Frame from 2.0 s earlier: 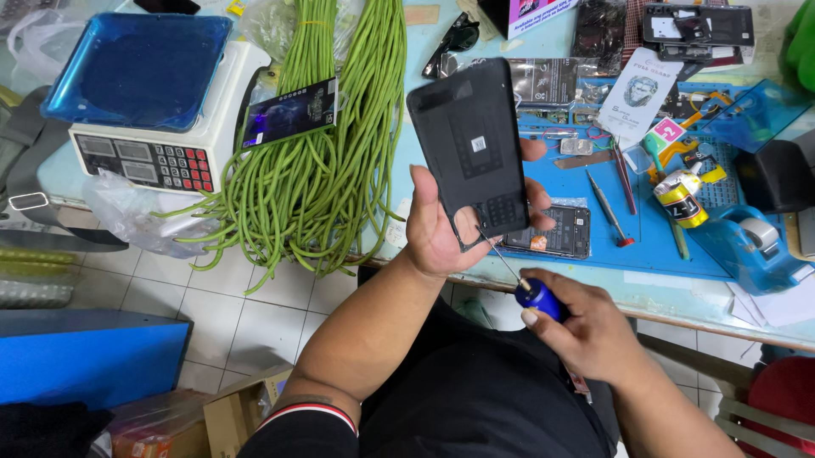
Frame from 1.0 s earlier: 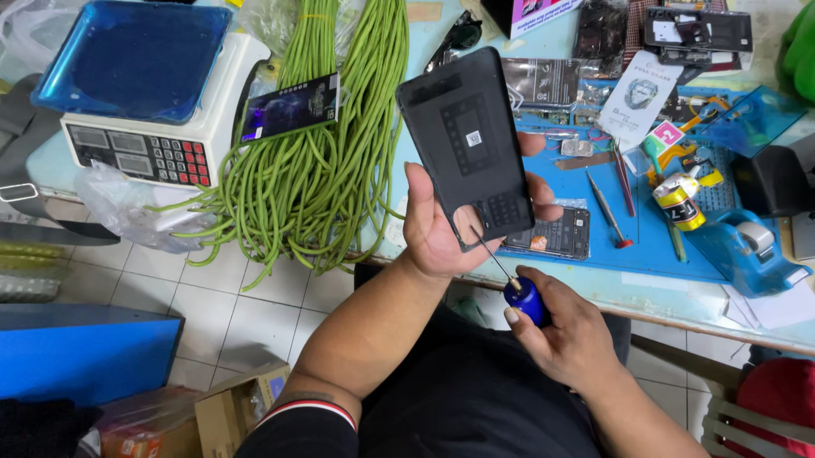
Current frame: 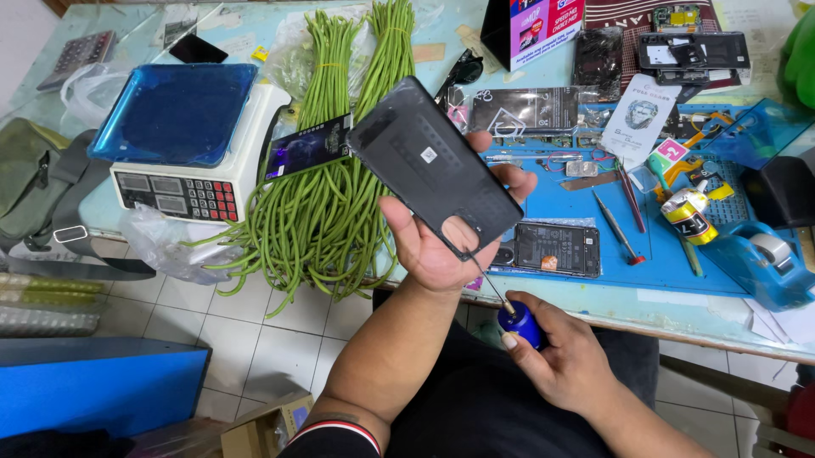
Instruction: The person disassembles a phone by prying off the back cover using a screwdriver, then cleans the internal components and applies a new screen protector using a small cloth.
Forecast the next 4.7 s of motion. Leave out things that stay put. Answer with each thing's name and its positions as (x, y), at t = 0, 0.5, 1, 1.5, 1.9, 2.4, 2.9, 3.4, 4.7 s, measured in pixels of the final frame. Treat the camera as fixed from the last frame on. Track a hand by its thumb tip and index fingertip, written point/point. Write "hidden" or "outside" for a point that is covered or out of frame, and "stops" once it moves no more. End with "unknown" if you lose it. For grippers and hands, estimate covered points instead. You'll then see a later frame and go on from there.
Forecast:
black phone back cover: (433, 167) (434, 166) (442, 167) (447, 168) (458, 173) (470, 197) (449, 188) (445, 188) (449, 194)
blue-handled screwdriver tool: (518, 322) (514, 324) (512, 318) (514, 319) (511, 314) (526, 302) (517, 304) (510, 308) (510, 312)
left hand: (380, 206)/(449, 143) (382, 200)/(446, 143) (388, 197)/(459, 145) (390, 201)/(463, 145) (397, 207)/(475, 147) (427, 224)/(491, 168) (378, 191)/(462, 157) (374, 194)/(454, 155) (374, 207)/(454, 159)
right hand: (507, 339)/(511, 298) (503, 341)/(514, 294) (499, 336)/(513, 289) (503, 337)/(510, 292) (499, 332)/(508, 287) (524, 313)/(511, 274) (507, 323)/(508, 285) (499, 325)/(506, 286) (496, 328)/(511, 284)

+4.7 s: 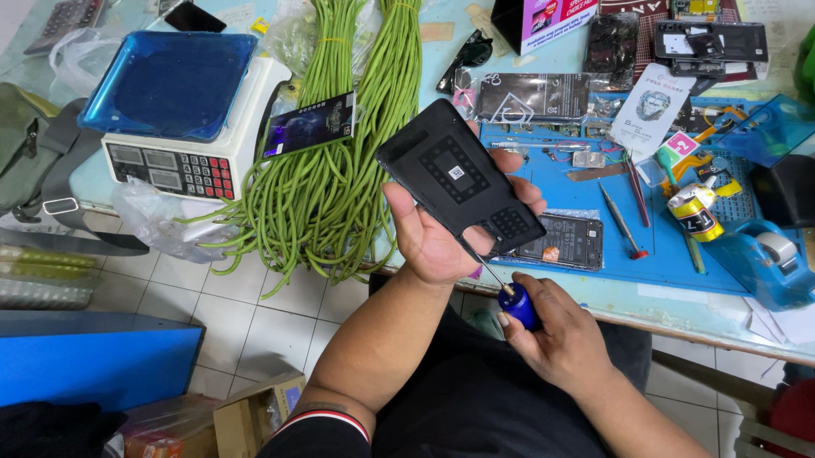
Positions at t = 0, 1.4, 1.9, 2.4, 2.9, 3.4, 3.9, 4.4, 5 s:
black phone back cover: (460, 179) (503, 275) (507, 291) (499, 289) (511, 278) (509, 284) stops
blue-handled screwdriver tool: (516, 303) (603, 296) (610, 327) (592, 335) (563, 333) (557, 328) (559, 328) (558, 333) (584, 332)
left hand: (381, 190)/(467, 143) (394, 215)/(504, 221) (475, 331)/(528, 276) (476, 336)/(523, 260) (508, 314)/(526, 258) (519, 295)/(530, 268) (519, 294)/(532, 273) (517, 292)/(528, 268) (515, 289)/(534, 265)
right hand: (501, 319)/(517, 275) (602, 324)/(576, 288) (600, 344)/(607, 305) (577, 350)/(591, 313) (552, 345)/(566, 307) (541, 339)/(560, 302) (542, 340)/(561, 304) (541, 342)/(559, 308) (568, 346)/(588, 306)

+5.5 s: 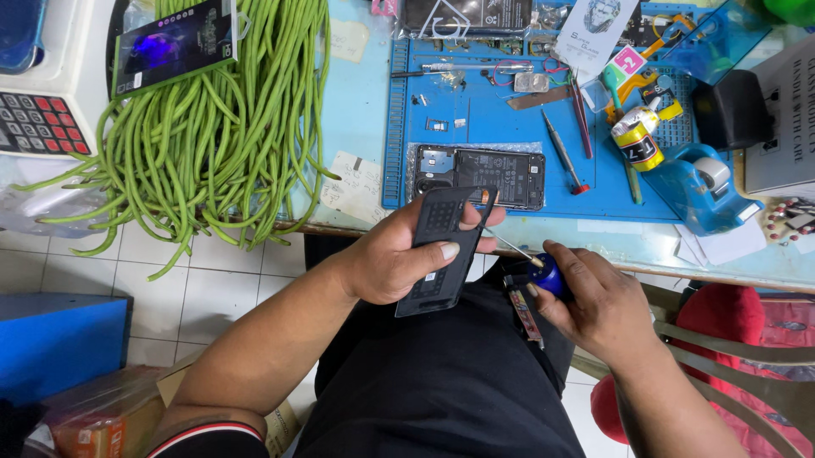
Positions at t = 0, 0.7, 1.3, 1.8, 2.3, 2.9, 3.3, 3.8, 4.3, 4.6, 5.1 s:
black phone back cover: (442, 248) (443, 254) (406, 215) (443, 159) (430, 166) (411, 167) (396, 167) (385, 171) (382, 179) (374, 186) (374, 180)
blue-handled screwdriver tool: (546, 272) (550, 278) (509, 291) (532, 272) (539, 281) (543, 286) (534, 286) (517, 290) (505, 292) (500, 293) (508, 285)
left hand: (449, 251)/(473, 219) (446, 249)/(477, 207) (401, 208)/(434, 161) (408, 120)/(476, 94) (355, 165)/(473, 102) (334, 168)/(440, 111) (341, 168)/(428, 110) (327, 190)/(412, 107) (324, 195)/(412, 110) (318, 213)/(400, 112) (329, 215)/(390, 117)
right hand: (532, 290)/(553, 242) (536, 297)/(553, 248) (500, 317)/(498, 270) (522, 290)/(531, 242) (530, 297)/(539, 255) (534, 301)/(545, 256) (523, 301)/(532, 258) (507, 302)/(519, 257) (494, 304)/(505, 260) (491, 306)/(499, 262) (499, 301)/(507, 259)

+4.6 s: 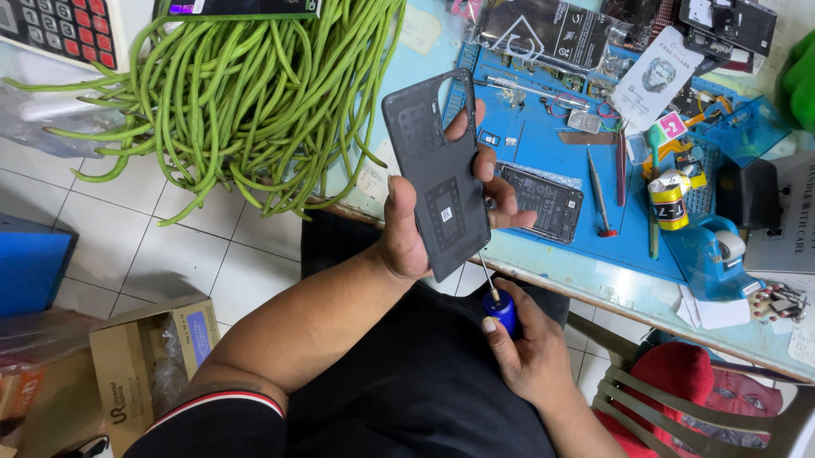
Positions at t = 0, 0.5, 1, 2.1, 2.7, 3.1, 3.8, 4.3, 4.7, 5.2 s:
black phone back cover: (438, 173) (441, 166) (437, 168) (463, 186) (484, 206) (476, 240) (466, 267) (471, 267) (474, 259) (480, 259)
blue-handled screwdriver tool: (499, 309) (508, 304) (506, 305) (509, 301) (543, 307) (595, 299) (567, 297) (553, 299) (548, 297) (534, 297)
left hand: (384, 184)/(478, 107) (391, 189)/(471, 109) (386, 185)/(473, 107) (414, 196)/(493, 136) (475, 234)/(517, 197) (445, 264)/(487, 245) (436, 272)/(483, 279) (444, 275)/(488, 272) (447, 263)/(480, 263) (455, 260)/(520, 216)
right hand: (489, 320)/(504, 279) (497, 317)/(512, 279) (495, 317)/(509, 278) (499, 312)/(512, 275) (529, 316)/(548, 279) (585, 314)/(598, 269) (570, 320)/(567, 273) (554, 320)/(556, 272) (547, 314)/(554, 269) (534, 312)/(538, 268)

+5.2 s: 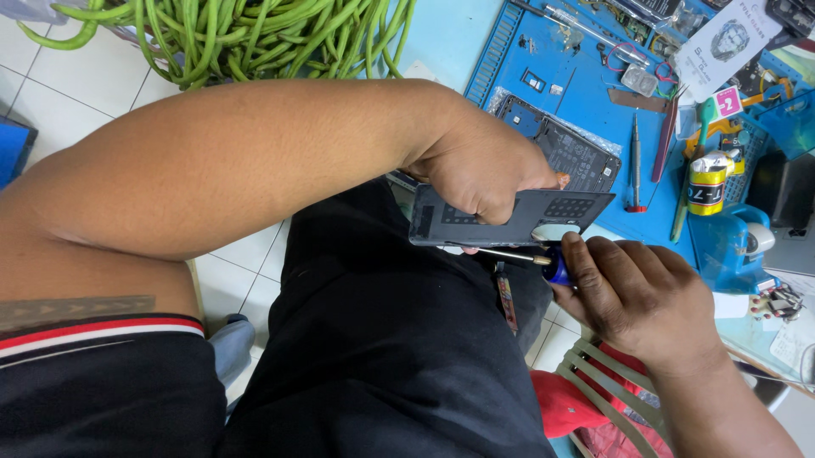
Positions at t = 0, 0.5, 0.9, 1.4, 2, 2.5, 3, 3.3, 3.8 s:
black phone back cover: (508, 218) (508, 215) (511, 201) (491, 208) (484, 213) (482, 197) (480, 199) (489, 181) (530, 160)
blue-handled screwdriver tool: (558, 266) (565, 265) (544, 283) (615, 256) (608, 259) (598, 266) (603, 271) (615, 276) (538, 255)
left hand: (483, 214)/(558, 175) (484, 215)/(546, 202) (481, 205)/(527, 201) (459, 214)/(538, 219) (455, 216)/(521, 235) (450, 195)/(514, 210) (445, 196)/(527, 200) (463, 183)/(546, 174) (512, 193)/(569, 116)
right hand: (554, 282)/(569, 236) (556, 279)/(575, 233) (540, 291)/(557, 248) (597, 268)/(635, 225) (588, 272)/(623, 226) (583, 280)/(610, 234) (589, 282)/(615, 241) (597, 279)/(630, 238) (526, 263)/(542, 233)

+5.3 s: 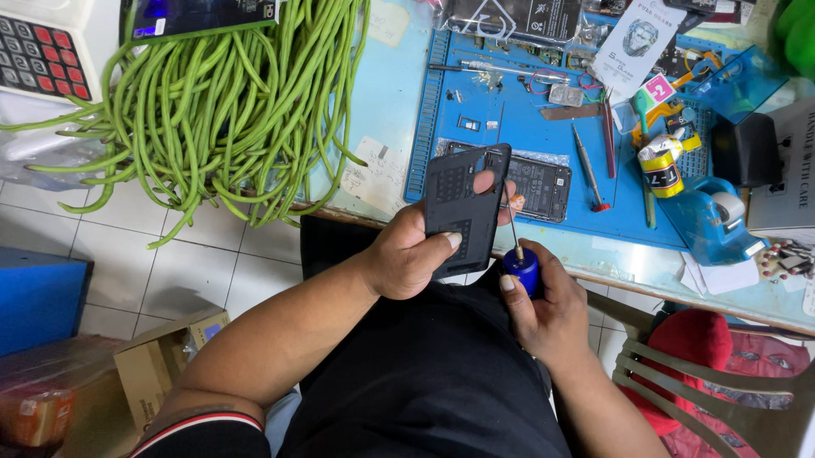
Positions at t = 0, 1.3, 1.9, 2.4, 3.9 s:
blue-handled screwdriver tool: (521, 268) (507, 283) (509, 281) (516, 275) (513, 290)
left hand: (456, 239)/(491, 178) (465, 232)/(480, 170) (466, 236)/(486, 175) (464, 236)/(489, 175) (462, 227)/(478, 164)
right hand: (504, 279)/(522, 244) (492, 290)/(509, 255) (494, 289)/(509, 255) (503, 285)/(519, 251) (497, 293)/(518, 258)

